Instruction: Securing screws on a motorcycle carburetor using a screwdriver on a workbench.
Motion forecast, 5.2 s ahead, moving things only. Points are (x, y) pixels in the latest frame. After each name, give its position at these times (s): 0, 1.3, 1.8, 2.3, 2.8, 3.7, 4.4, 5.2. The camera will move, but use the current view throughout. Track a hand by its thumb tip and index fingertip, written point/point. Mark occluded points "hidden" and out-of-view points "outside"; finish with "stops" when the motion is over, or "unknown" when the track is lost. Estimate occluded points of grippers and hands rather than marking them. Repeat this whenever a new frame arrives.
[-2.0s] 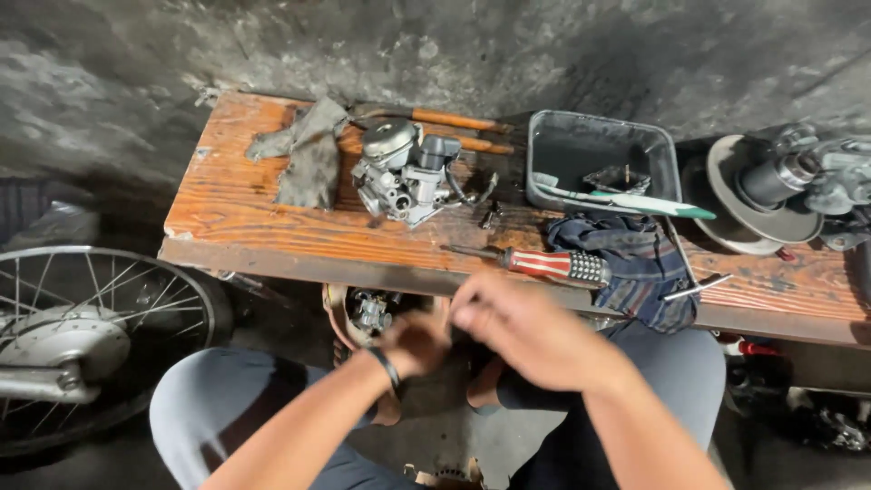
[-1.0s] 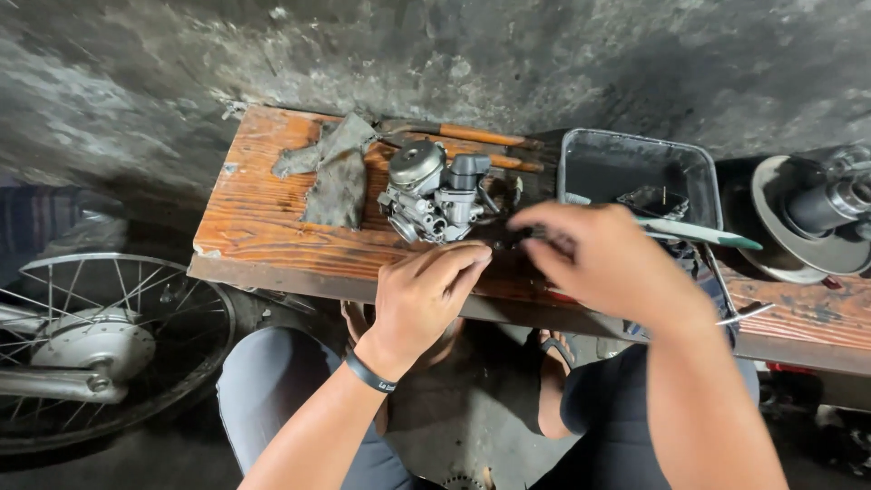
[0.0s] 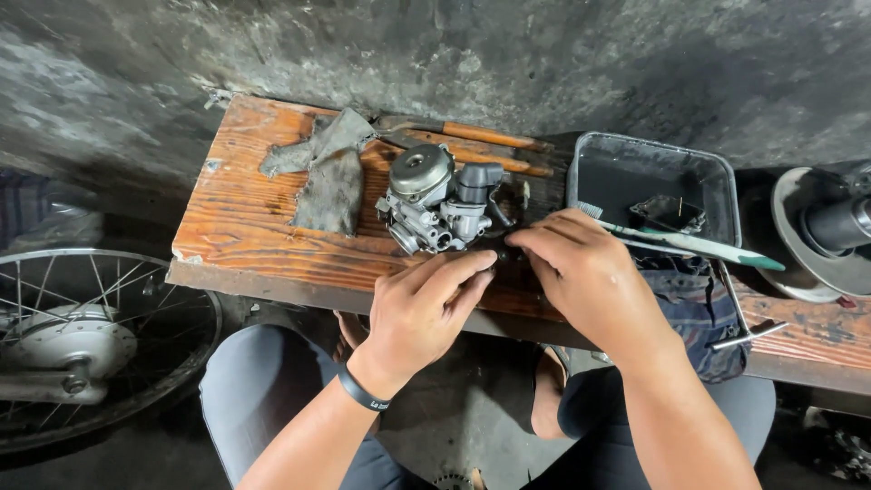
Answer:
silver motorcycle carburetor: (438, 201) (438, 201) (444, 201) (444, 200) (448, 204) (457, 205) stops
stars-and-stripes screwdriver: (575, 295) (575, 295) (575, 295) (575, 295) (578, 304) (626, 281) (622, 262) (628, 266)
small metal screw: hidden (507, 240) (496, 245) (479, 237) (479, 240) (497, 232) (497, 224) hidden
left hand: (478, 270)/(485, 253) (467, 250)/(437, 219) (472, 256)/(415, 174) (469, 254)/(416, 174) (479, 251)/(419, 167) (492, 233)/(486, 169) (486, 224)/(481, 165) (488, 227)/(479, 166)
right hand: (534, 258)/(516, 237) (512, 258)/(514, 241) (510, 264)/(513, 248) (495, 248)/(504, 227) (598, 334)/(598, 292) (625, 298)/(675, 264) (617, 276)/(677, 242) (688, 299)/(720, 259)

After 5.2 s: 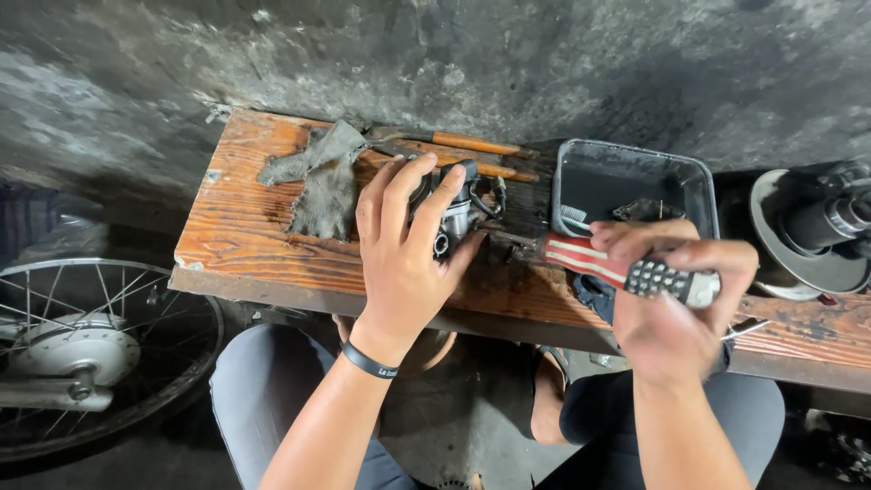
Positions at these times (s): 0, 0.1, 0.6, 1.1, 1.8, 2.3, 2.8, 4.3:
stars-and-stripes screwdriver: (602, 264) (598, 267) (595, 275) (600, 254) (604, 252) (598, 248) (605, 247) (599, 258)
left hand: (473, 230)/(461, 173) (475, 231)/(461, 173) (476, 228)/(462, 171) (476, 229)/(462, 171) (475, 226)/(463, 170) (472, 222)/(459, 185) (471, 225)/(440, 169) (469, 223)/(450, 167)
right hand: (654, 293)/(682, 255) (676, 321)/(679, 259) (689, 336)/(681, 261) (659, 274)/(679, 228) (650, 302)/(697, 219) (629, 287)/(663, 221) (641, 283)/(651, 223) (629, 294)/(669, 242)

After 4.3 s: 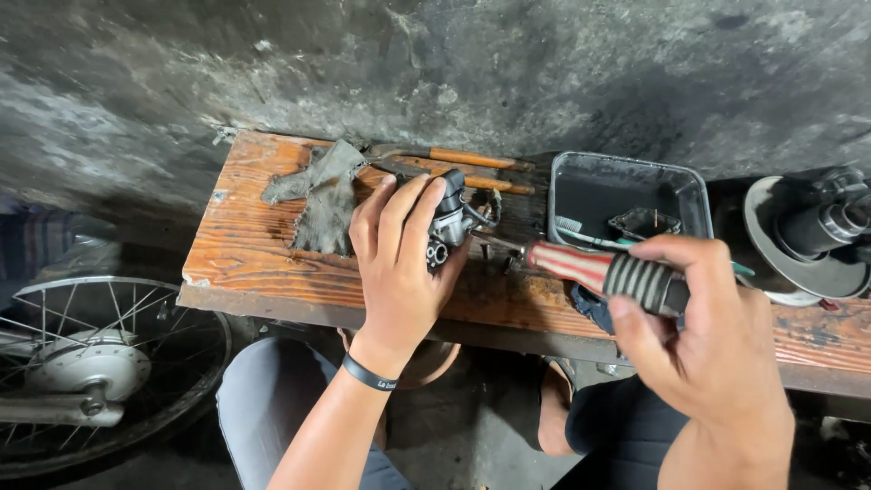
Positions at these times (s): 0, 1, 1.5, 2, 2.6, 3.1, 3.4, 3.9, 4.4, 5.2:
stars-and-stripes screwdriver: (582, 267) (576, 264) (572, 267) (574, 263) (578, 263) (573, 266) (574, 262) (569, 266) (568, 268) (640, 285)
left hand: (463, 235)/(441, 183) (463, 236)/(439, 182) (462, 236)/(439, 183) (465, 235)/(438, 183) (465, 235)/(440, 184) (466, 236)/(437, 183) (464, 235)/(438, 184) (463, 236)/(439, 183) (461, 237)/(439, 185) (465, 236)/(420, 190)
right hand: (618, 301)/(655, 250) (616, 301)/(656, 244) (619, 302)/(659, 249) (617, 302)/(655, 236) (628, 302)/(648, 235) (612, 290)/(638, 253) (623, 284)/(642, 237) (601, 304)/(623, 251) (594, 295)/(627, 253) (707, 288)/(690, 267)

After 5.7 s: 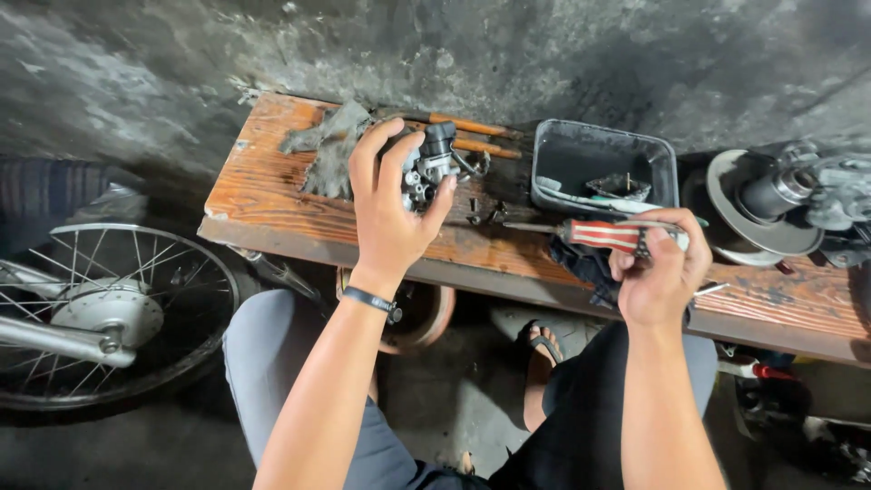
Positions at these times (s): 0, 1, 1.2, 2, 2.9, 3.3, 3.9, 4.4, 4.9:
silver motorcycle carburetor: (425, 169) (427, 182) (413, 180) (413, 180) (413, 180) (413, 180) (413, 180) (413, 180) (409, 189)
stars-and-stripes screwdriver: (599, 234) (587, 236) (583, 238) (587, 246) (597, 242) (596, 243) (607, 243) (621, 237) (609, 238)
small metal screw: hidden hidden hidden hidden (491, 235) (494, 236) (508, 235) (521, 219) (510, 223)
left hand: (452, 176)/(421, 137) (467, 194)/(428, 155) (479, 244)/(475, 222) (467, 241)/(488, 235) (483, 234)/(470, 239) (487, 235)/(472, 242) (505, 236)/(487, 236) (422, 180)/(359, 141) (445, 200)/(379, 151)
right hand: (660, 232)/(645, 221) (639, 227)/(624, 222) (635, 230)/(619, 224) (633, 233)/(618, 225) (654, 241)/(634, 222) (646, 248)/(638, 226) (655, 256)/(648, 226) (673, 252)/(660, 220) (662, 254)/(650, 220)

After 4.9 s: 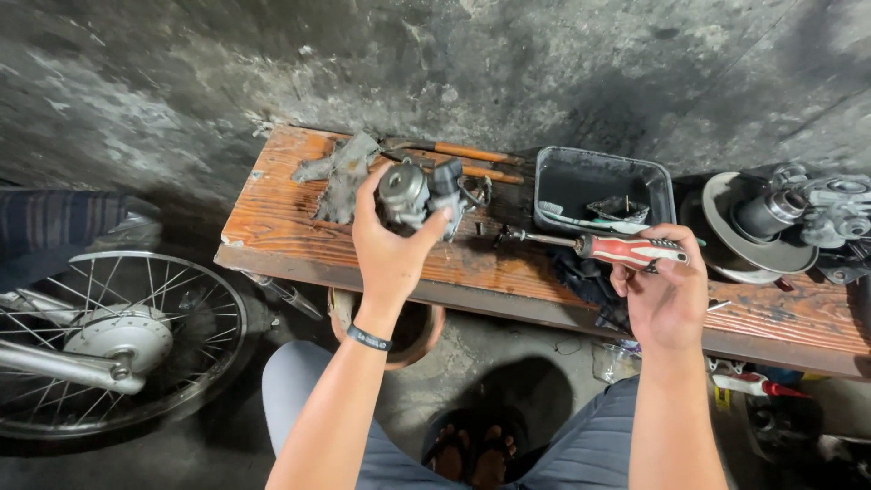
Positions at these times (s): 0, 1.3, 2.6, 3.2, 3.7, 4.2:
silver motorcycle carburetor: (419, 199) (443, 225) (472, 215) (472, 215) (475, 215) (466, 207)
stars-and-stripes screwdriver: (612, 249) (609, 249) (593, 244) (586, 243) (588, 247) (573, 245)
left hand: (453, 209)/(393, 164) (471, 252)/(439, 202) (501, 241)/(488, 193) (508, 230)/(493, 194) (506, 233)/(495, 194) (495, 229)/(489, 189)
right hand: (663, 264)/(652, 232) (659, 267)/(649, 235) (644, 265)/(635, 232) (640, 258)/(627, 229) (654, 253)/(630, 243) (626, 264)/(632, 236)

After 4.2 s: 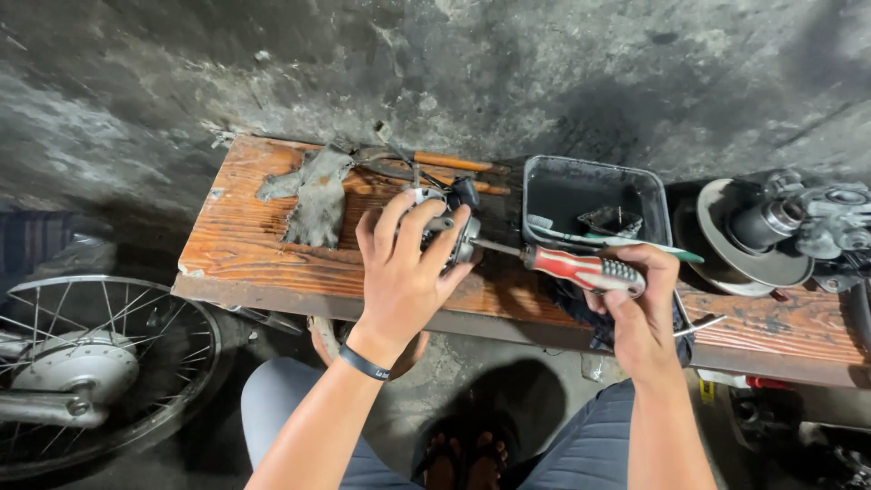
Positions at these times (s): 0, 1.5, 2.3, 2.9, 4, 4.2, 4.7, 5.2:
right hand: (618, 286)/(624, 255) (618, 282)/(609, 256) (616, 269)/(595, 262) (609, 282)/(606, 252) (613, 285)/(615, 249) (616, 284)/(616, 254) (615, 273)/(588, 272) (591, 287)/(593, 264)

